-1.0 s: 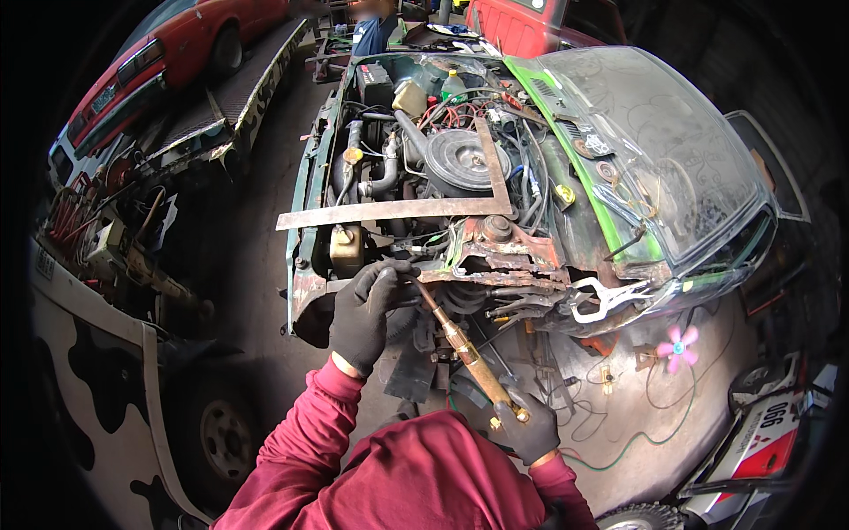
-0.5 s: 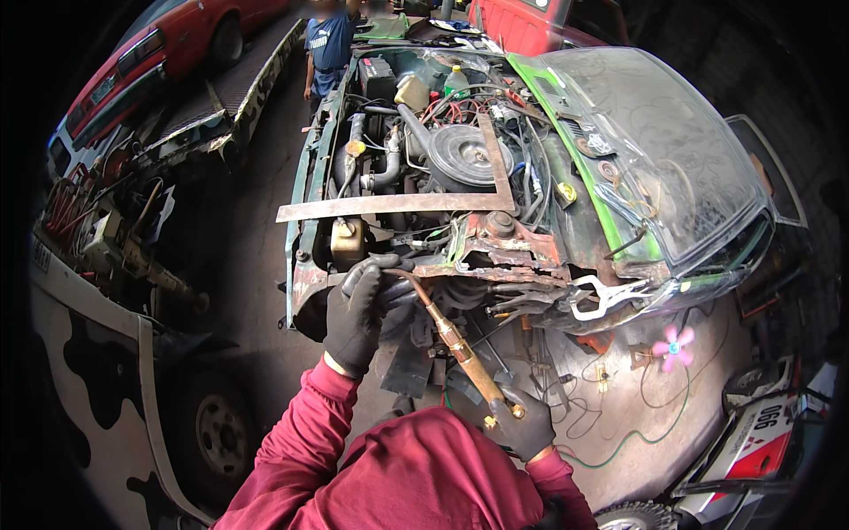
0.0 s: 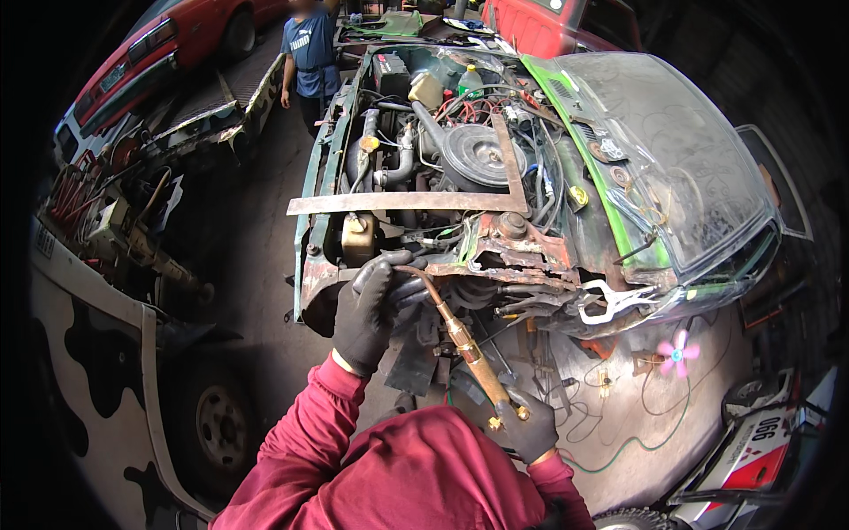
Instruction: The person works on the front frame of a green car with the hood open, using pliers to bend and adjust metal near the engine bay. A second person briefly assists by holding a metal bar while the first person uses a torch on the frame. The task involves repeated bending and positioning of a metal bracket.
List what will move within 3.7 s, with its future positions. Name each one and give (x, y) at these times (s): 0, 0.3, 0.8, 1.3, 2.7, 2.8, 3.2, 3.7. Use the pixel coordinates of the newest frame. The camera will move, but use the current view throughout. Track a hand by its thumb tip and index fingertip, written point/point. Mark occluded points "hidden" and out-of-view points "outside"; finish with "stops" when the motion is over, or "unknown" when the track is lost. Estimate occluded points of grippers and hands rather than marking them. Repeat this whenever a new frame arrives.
brass welding torch: (468, 348) (463, 348) (450, 346) (448, 345) (460, 351) (464, 353) stops
left hand: (379, 264)/(405, 256) (372, 266)/(399, 259) (361, 266)/(387, 260) (360, 264)/(386, 259) (384, 265)/(408, 260) (387, 265)/(412, 260) (394, 264)/(419, 260) (397, 267)/(423, 264)
right hand: (499, 405)/(501, 393) (495, 407)/(497, 392) (481, 405)/(484, 391) (479, 403)/(483, 389) (487, 405)/(491, 393) (489, 406)/(492, 394) (492, 411)/(496, 396) (492, 415)/(494, 401)

